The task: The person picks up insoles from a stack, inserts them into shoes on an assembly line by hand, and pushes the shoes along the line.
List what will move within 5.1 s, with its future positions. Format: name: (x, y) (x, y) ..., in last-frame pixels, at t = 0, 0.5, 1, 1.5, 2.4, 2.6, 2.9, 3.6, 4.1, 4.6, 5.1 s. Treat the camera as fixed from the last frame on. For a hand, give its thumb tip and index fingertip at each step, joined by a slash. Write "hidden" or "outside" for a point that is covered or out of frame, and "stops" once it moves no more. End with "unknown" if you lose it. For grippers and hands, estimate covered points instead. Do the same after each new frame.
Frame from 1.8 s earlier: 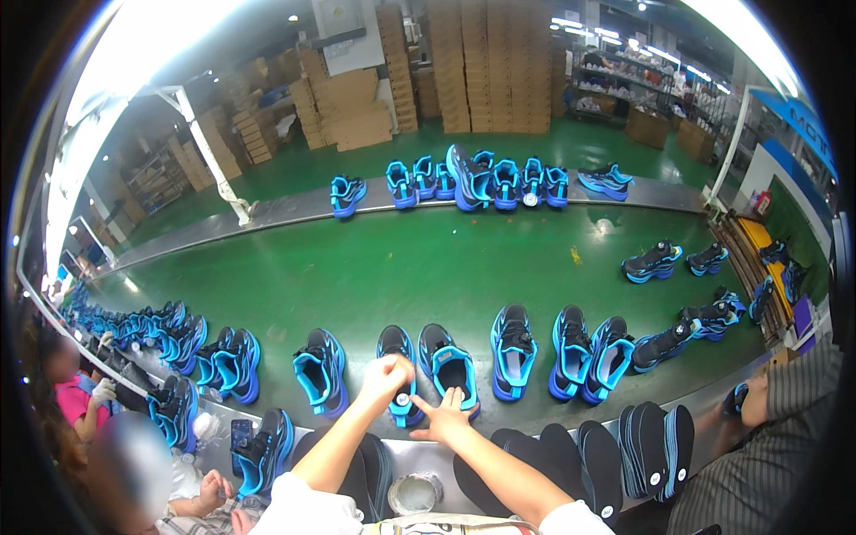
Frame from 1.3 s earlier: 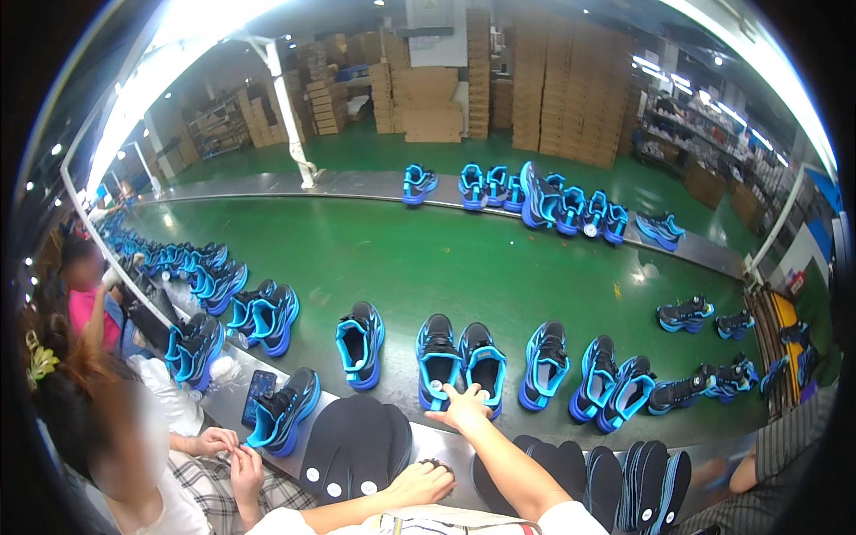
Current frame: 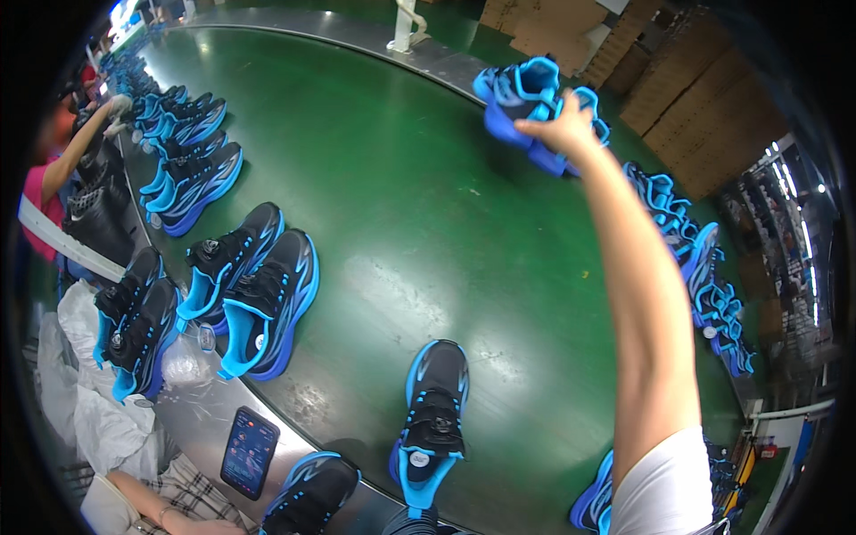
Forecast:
black and blue sneaker: (595, 495) (595, 495) (598, 483) (547, 246) (542, 275) (562, 423) (586, 523) outside outside outside (618, 531)
black and blue insole: hidden hidden hidden hidden hidden hidden hidden hidden outside outside (591, 505)
left hand: outside/(492, 529) (228, 533)/(235, 529) (234, 494)/(241, 497) (194, 488)/(200, 479) (244, 494)/(267, 478) (255, 490)/(276, 471) outside unknown
right hand: (523, 126)/(569, 91) (630, 59)/(631, 38) (561, 534)/(588, 518) (592, 305)/(602, 289) (566, 312)/(575, 307) (578, 470)/(583, 460) outside outside outside outside (588, 518)/(586, 516)

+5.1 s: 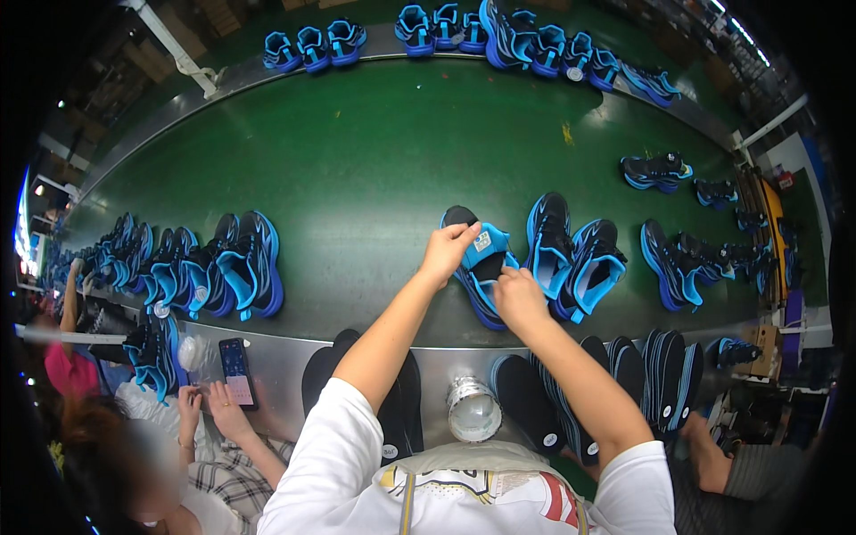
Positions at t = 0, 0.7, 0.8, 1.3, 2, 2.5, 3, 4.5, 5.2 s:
black and blue sneaker: (548, 245) (548, 245) (548, 245) (548, 245) (548, 245) (548, 245) (548, 245) (548, 262) (556, 274)
black and blue insole: (490, 269) (484, 273) (484, 270) (482, 275) (489, 286) (495, 295) (490, 290) hidden (487, 290)
black and blue insole: hidden hidden hidden hidden hidden hidden hidden (627, 328) (569, 282)
left hand: (479, 225)/(480, 235) (477, 235)/(468, 252) (471, 235)/(465, 250) (472, 238)/(466, 253) (485, 261)/(485, 243) (487, 271)/(481, 247) (460, 276)/(455, 258) (550, 228)/(538, 229) (558, 252)/(551, 263)
right hand: (498, 286)/(500, 286) (486, 289)/(489, 286) (487, 290)/(491, 286) (480, 294)/(485, 289) (473, 286)/(471, 282) (495, 339)/(515, 331) (546, 344)/(553, 314) (632, 322)/(626, 325) (578, 300)/(578, 300)

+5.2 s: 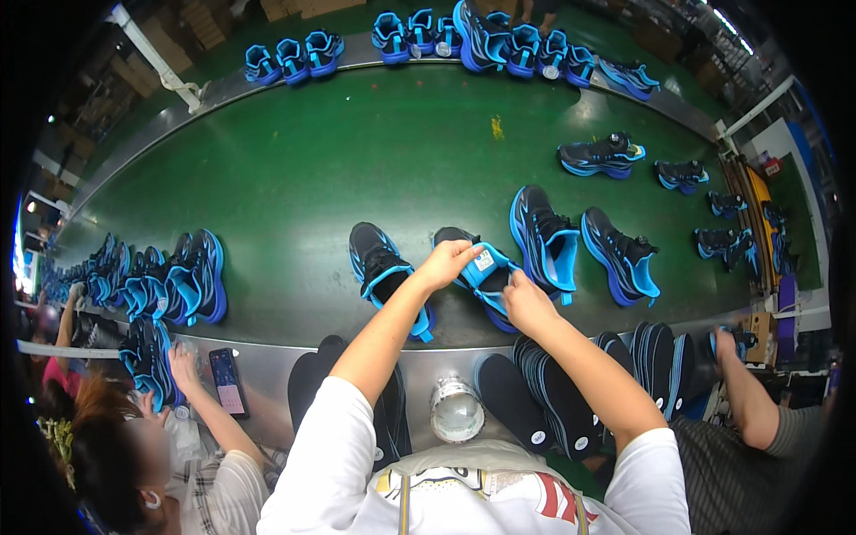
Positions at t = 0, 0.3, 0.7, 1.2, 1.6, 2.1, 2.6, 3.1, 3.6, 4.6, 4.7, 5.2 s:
black and blue sneaker: (479, 273) (482, 276) (484, 272) (484, 271) (484, 274) (485, 278) (486, 278) (498, 289) (476, 275) stops
black and blue insole: (496, 281) (501, 287) (498, 282) (490, 286) (490, 288) (490, 290) (508, 301) (502, 291) hidden hidden (493, 290) (493, 290)
black and blue insole: hidden hidden hidden hidden hidden hidden hidden hidden hidden (610, 387) (609, 389) (626, 297)
left hand: (480, 250)/(476, 262) (488, 251)/(482, 250) (484, 244)/(478, 253) (488, 252)/(480, 246) (483, 251)/(475, 240) (487, 269)/(481, 243) (490, 294)/(494, 279) (507, 250)/(498, 250) (487, 311)/(487, 305) (571, 262)/(562, 223) (559, 242)/(551, 211) (564, 225)/(547, 237)
right hand: (507, 299)/(508, 299) (509, 314)/(518, 294) (509, 312)/(515, 306) (499, 303)/(498, 299) (499, 302)/(498, 297) (505, 306)/(508, 304) (530, 351)/(531, 341) (527, 338)/(534, 320) (529, 345)/(534, 337) (560, 439)/(575, 417) (553, 434)/(570, 414) (632, 339)/(637, 328)

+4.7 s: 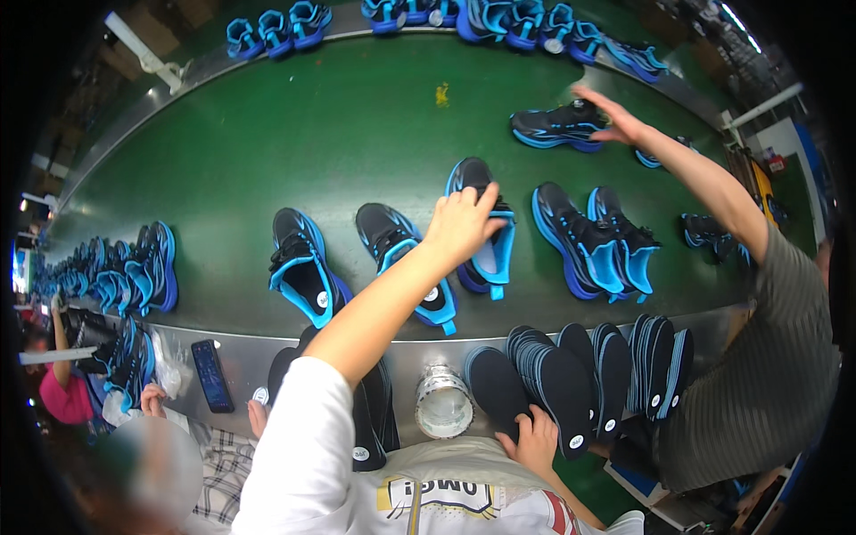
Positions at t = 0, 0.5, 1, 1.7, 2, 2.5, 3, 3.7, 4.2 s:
black and blue sneaker: (481, 227) (493, 241) (501, 246) (501, 247) (502, 250) (499, 253) (506, 254) stops
black and blue insole: (564, 395) (566, 291) (513, 252) (511, 255) (511, 261) (514, 262) (522, 285) (506, 270) (506, 270)
black and blue insole: hidden hidden hidden hidden hidden hidden hidden (596, 387) (670, 316)
left hand: (502, 224)/(492, 188) (509, 204)/(494, 218) (519, 216)/(508, 233) (518, 221)/(506, 237) (517, 220)/(505, 238) (516, 228)/(510, 212) (514, 265)/(511, 253) (450, 192)/(454, 199) (613, 258)/(599, 219)
right hand: (499, 438)/(518, 419) (582, 344)/(589, 331) (517, 270)/(519, 266) (513, 274)/(514, 276) (515, 284)/(515, 279) (522, 298)/(527, 296) (538, 335)/(542, 321) (591, 429)/(611, 393) (676, 342)/(674, 343)

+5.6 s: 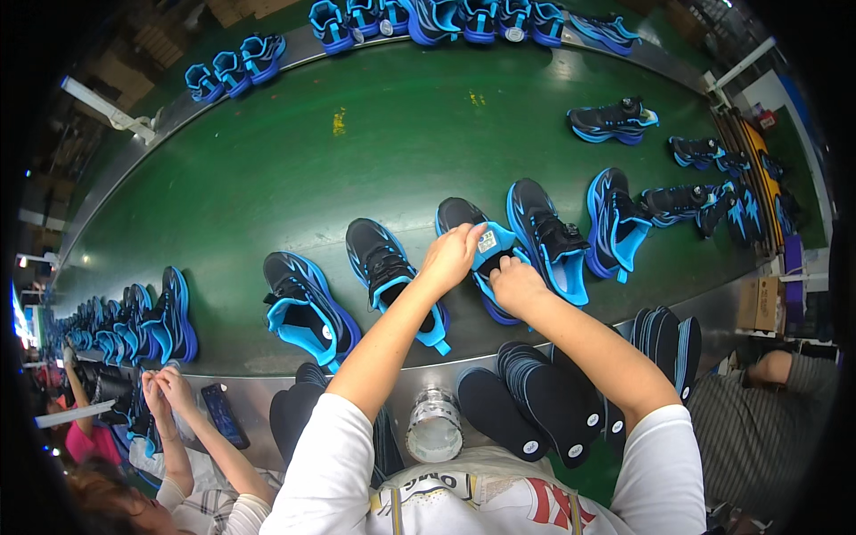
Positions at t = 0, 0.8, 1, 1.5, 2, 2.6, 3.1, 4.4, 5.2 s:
black and blue sneaker: (481, 257) (479, 262) (482, 258) (477, 272) (451, 248) (451, 254) (444, 252) (420, 254) (420, 254)
black and blue sneaker: (547, 241) (547, 241) (547, 241) (547, 241) (547, 241) (547, 241) (547, 241) (538, 253) (531, 253)
black and blue insole: (491, 267) (493, 278) (497, 280) (494, 291) (457, 270) (454, 269) (448, 268) (431, 278) (431, 278)
black and blue insole: hidden hidden hidden hidden hidden (586, 394) (588, 392) (636, 317) (547, 266)
left hand: (480, 228)/(473, 234) (482, 243)/(478, 222) (492, 255)/(481, 233) (467, 270)/(463, 257) (440, 219)/(430, 210) (440, 243)/(436, 237) (423, 236)/(418, 216) (565, 232)/(550, 213) (538, 218)/(524, 231)
right hand: (493, 283)/(501, 279) (503, 309)/(511, 300) (498, 316)/(509, 300) (512, 349)/(513, 336) (458, 315)/(463, 306) (581, 435)/(602, 400) (582, 429)/(601, 398) (638, 309)/(634, 317) (556, 292)/(562, 285)

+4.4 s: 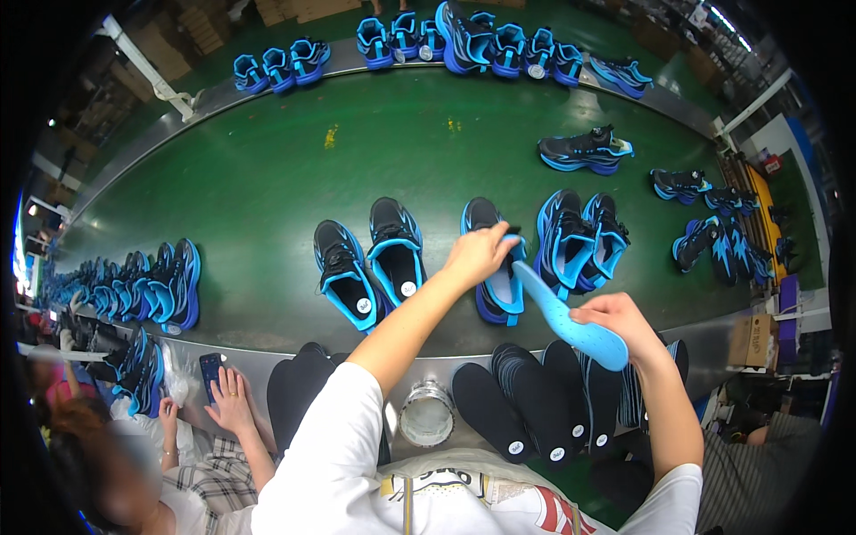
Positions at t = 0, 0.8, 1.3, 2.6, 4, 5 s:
black and blue sneaker: (492, 263) (490, 265) (485, 267) (484, 268) (486, 262) (283, 269)
black and blue insole: (572, 324) (501, 277) (494, 273) (494, 291) (496, 280) (275, 280)
left hand: (516, 244)/(505, 227) (493, 231)/(483, 244) (485, 235)/(475, 245) (490, 255)/(485, 237) (503, 296)/(476, 301) (264, 280)/(263, 287)
right hand: (573, 314)/(573, 324) (507, 301)/(515, 296) (491, 285)/(497, 283) (485, 322)/(509, 318) (511, 338)/(514, 317) (523, 389)/(524, 377)

